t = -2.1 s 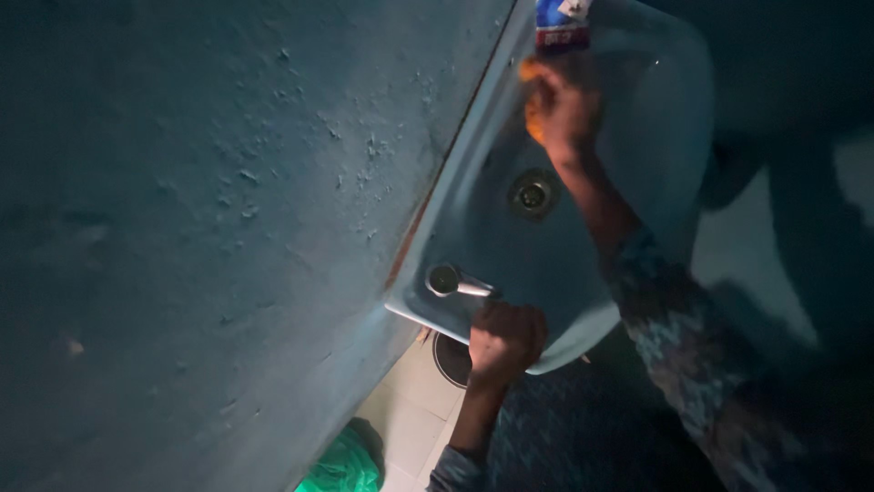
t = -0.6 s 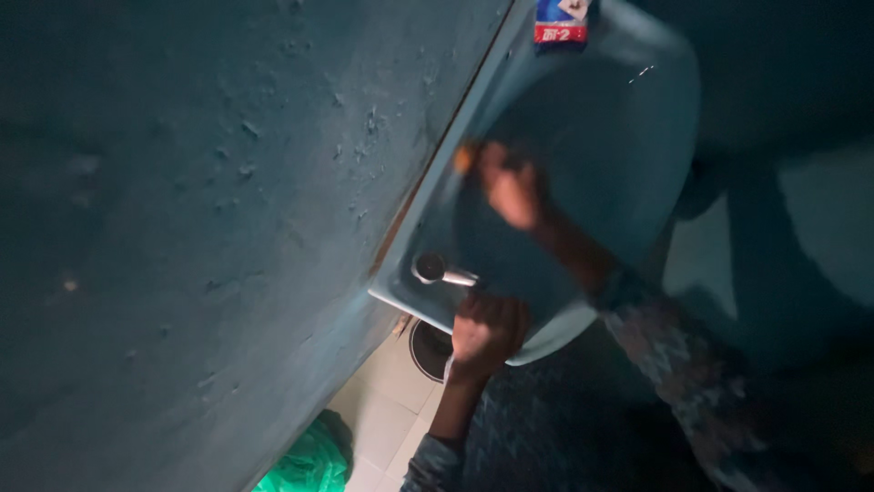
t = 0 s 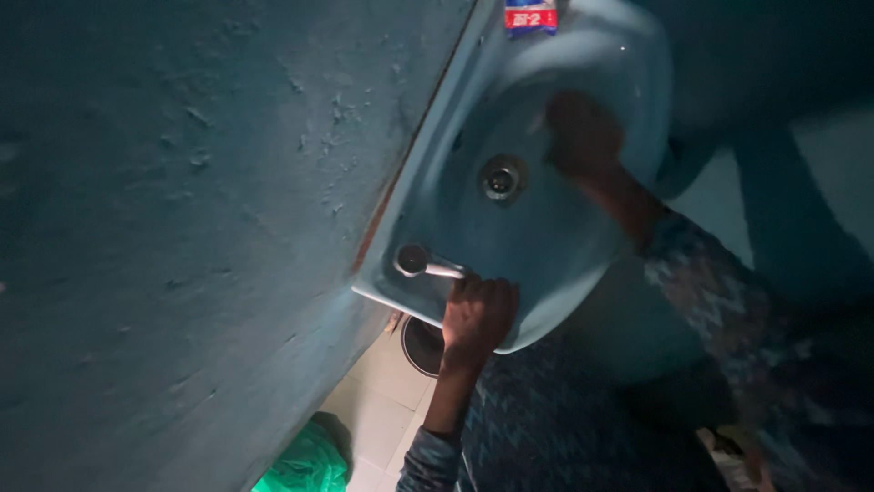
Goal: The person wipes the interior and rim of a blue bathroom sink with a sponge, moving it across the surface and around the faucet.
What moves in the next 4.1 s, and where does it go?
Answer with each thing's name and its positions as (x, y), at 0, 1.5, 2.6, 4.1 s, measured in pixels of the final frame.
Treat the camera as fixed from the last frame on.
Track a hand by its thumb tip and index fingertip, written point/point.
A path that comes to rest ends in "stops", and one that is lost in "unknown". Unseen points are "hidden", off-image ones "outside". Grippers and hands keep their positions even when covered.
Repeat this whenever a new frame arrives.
orange sponge: (557, 126) (489, 243) (489, 229) (482, 180)
left hand: (513, 289)/(502, 300) (492, 294)/(488, 297) (531, 287)/(525, 288) (539, 292)/(536, 287)
right hand: (545, 145)/(540, 120) (498, 265)/(486, 244) (487, 240)/(478, 224) (476, 186)/(480, 182)

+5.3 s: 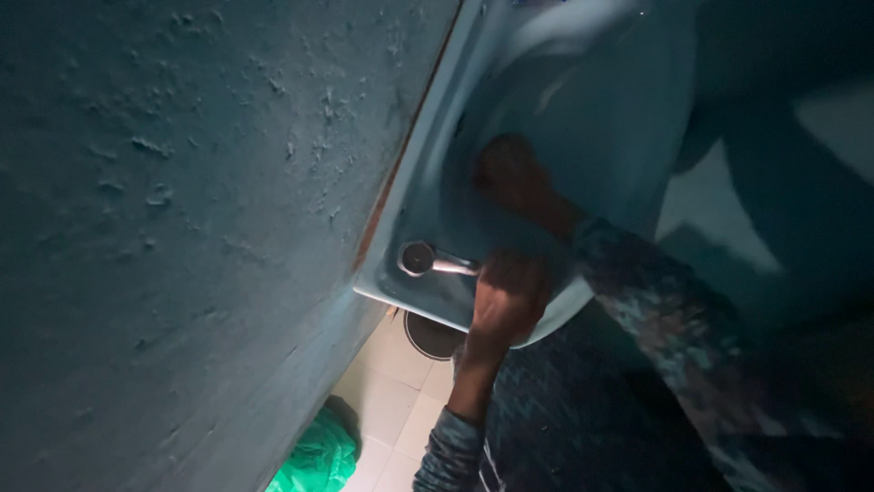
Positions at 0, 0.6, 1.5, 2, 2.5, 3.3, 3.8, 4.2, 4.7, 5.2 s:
orange sponge: (485, 169) (496, 187) (622, 107) (594, 214) (652, 106) (476, 312) (444, 305) (420, 288) (460, 312) (422, 291)
left hand: (548, 278)/(541, 276) (544, 273)/(533, 283) (519, 262)/(521, 256) (516, 259)/(519, 253) (524, 260)/(523, 265) (389, 324)/(369, 295) (386, 327)/(361, 285) (362, 337)/(352, 285) (369, 342)/(352, 287) (361, 338)/(354, 284)
right hand: (477, 178)/(488, 170) (494, 190)/(500, 180) (601, 133)/(619, 133) (569, 235)/(578, 208) (623, 118)/(688, 68) (482, 335)/(472, 312) (444, 329)/(429, 309) (423, 308)/(402, 297) (466, 338)/(443, 323) (427, 319)/(406, 299)

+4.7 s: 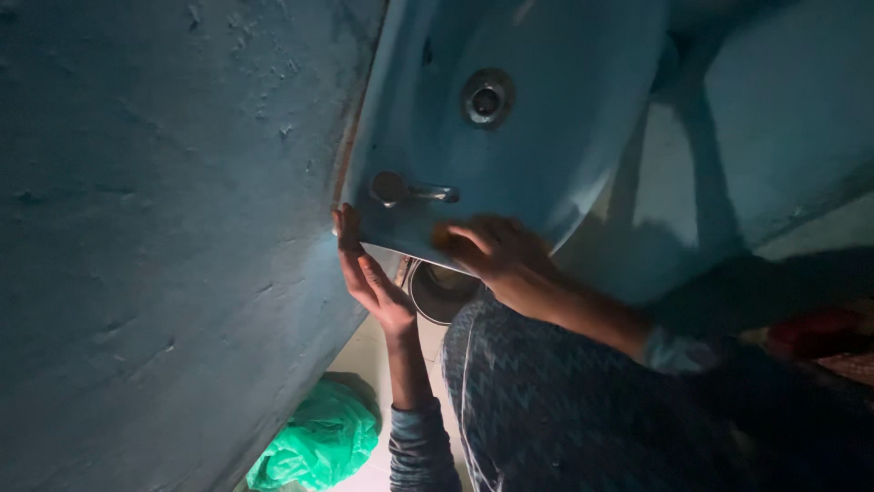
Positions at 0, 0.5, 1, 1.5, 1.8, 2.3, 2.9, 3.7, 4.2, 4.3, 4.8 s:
orange sponge: (453, 238) (414, 217) (512, 223) (547, 182) (479, 223) (586, 168) (527, 236) (547, 219) (615, 46) (613, 67) (575, 169)
left hand: (360, 258)/(344, 212) (353, 257)/(347, 211) (374, 244)/(352, 205) (414, 249)/(398, 210) (432, 238)/(425, 204) (526, 240)/(523, 209) (496, 235)/(495, 213) (524, 230)/(508, 216) (526, 225)/(508, 220) (526, 224)/(507, 224) (521, 222)/(508, 214)
right hand: (462, 266)/(436, 248) (421, 246)/(399, 224) (522, 245)/(486, 215) (535, 194)/(538, 197) (476, 233)/(475, 227) (580, 202)/(561, 177) (511, 267)/(512, 253) (523, 247)/(525, 228) (614, 58)/(610, 57) (608, 82)/(617, 91) (565, 196)/(559, 178)

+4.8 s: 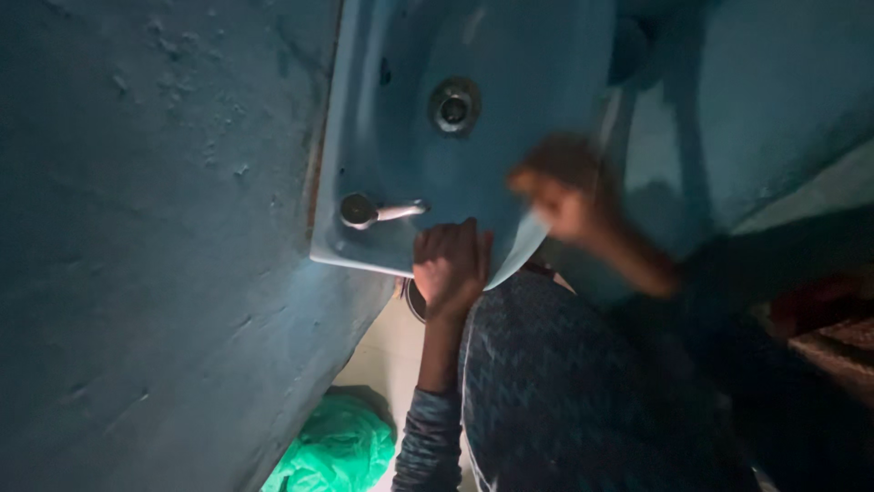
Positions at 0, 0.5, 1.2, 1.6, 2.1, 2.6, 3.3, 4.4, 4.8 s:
orange sponge: (538, 172) (559, 124) (562, 141) (527, 179) (517, 222) outside (564, 4) (465, 175) (457, 144)
left hand: (487, 231)/(474, 225) (485, 234)/(474, 228) (485, 237)/(477, 234) (482, 234)/(472, 222) (482, 229)/(473, 227) (489, 220)/(480, 227) (553, 236)/(517, 184) (481, 233)/(473, 252) (481, 232)/(475, 245)
right hand: (532, 199)/(522, 182) (537, 122)/(542, 121) (524, 139)/(535, 145) (501, 191)/(509, 185) (488, 249)/(488, 232) (571, 18)/(558, 4) (567, 13)/(568, 17) (452, 187)/(451, 181) (441, 160)/(454, 160)

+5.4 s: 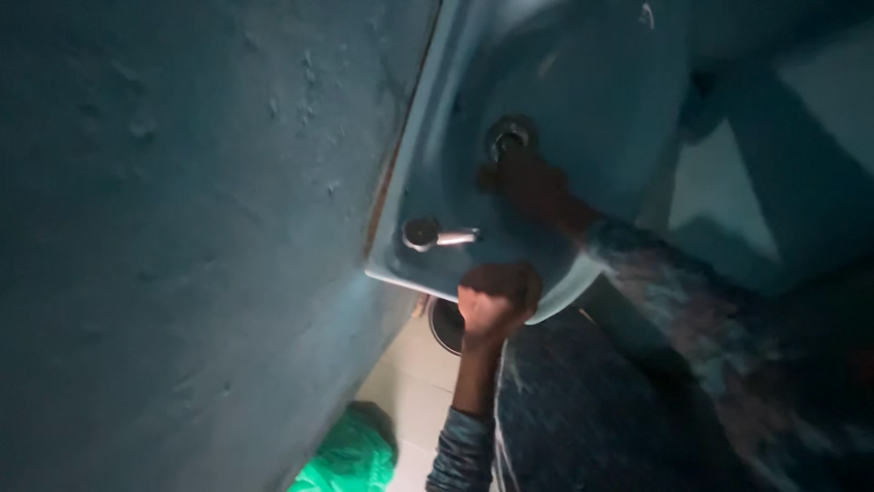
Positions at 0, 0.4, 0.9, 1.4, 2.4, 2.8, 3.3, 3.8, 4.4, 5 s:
orange sponge: (494, 178) (496, 233) (511, 100) (551, 246) (495, 288) (405, 283) (505, 303) (482, 305) (518, 295) (479, 288)
left hand: (533, 271)/(527, 283) (522, 274)/(516, 281) (519, 266)/(515, 273) (519, 268)/(509, 277) (465, 325)/(408, 304) (387, 355)/(362, 325) (380, 358)/(363, 325) (386, 341)/(367, 301) (399, 300)/(403, 278) (402, 289)/(380, 267)
right hand: (473, 181)/(491, 186) (501, 227)/(508, 225) (500, 121)/(497, 97) (502, 249)/(502, 246) (496, 304)/(496, 267) (397, 310)/(365, 284) (492, 277)/(461, 273) (458, 334)/(437, 322) (512, 317)/(494, 293) (457, 306)/(457, 290)

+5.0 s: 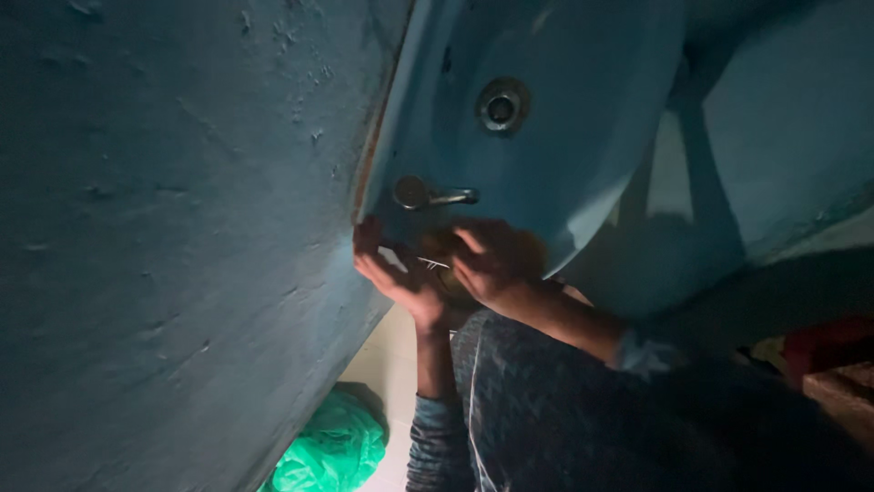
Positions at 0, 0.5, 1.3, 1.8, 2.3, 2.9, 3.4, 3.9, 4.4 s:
orange sponge: (478, 246) (479, 232) (475, 237) (488, 248) (481, 239) (428, 234) (408, 223) (412, 236) (435, 214)
left hand: (399, 246)/(377, 223) (396, 243)/(377, 215) (409, 246)/(378, 217) (401, 245)/(379, 216) (397, 244)/(378, 214) (369, 274)/(344, 255) (359, 281)/(343, 258) (353, 285)/(342, 254) (357, 258)/(344, 228)
right hand: (455, 265)/(455, 248) (465, 255)/(449, 239) (447, 255)/(427, 230) (450, 252)/(440, 222) (446, 240)/(434, 224) (395, 255)/(383, 232) (377, 257)/(363, 211) (381, 269)/(361, 224) (435, 208)/(412, 180)

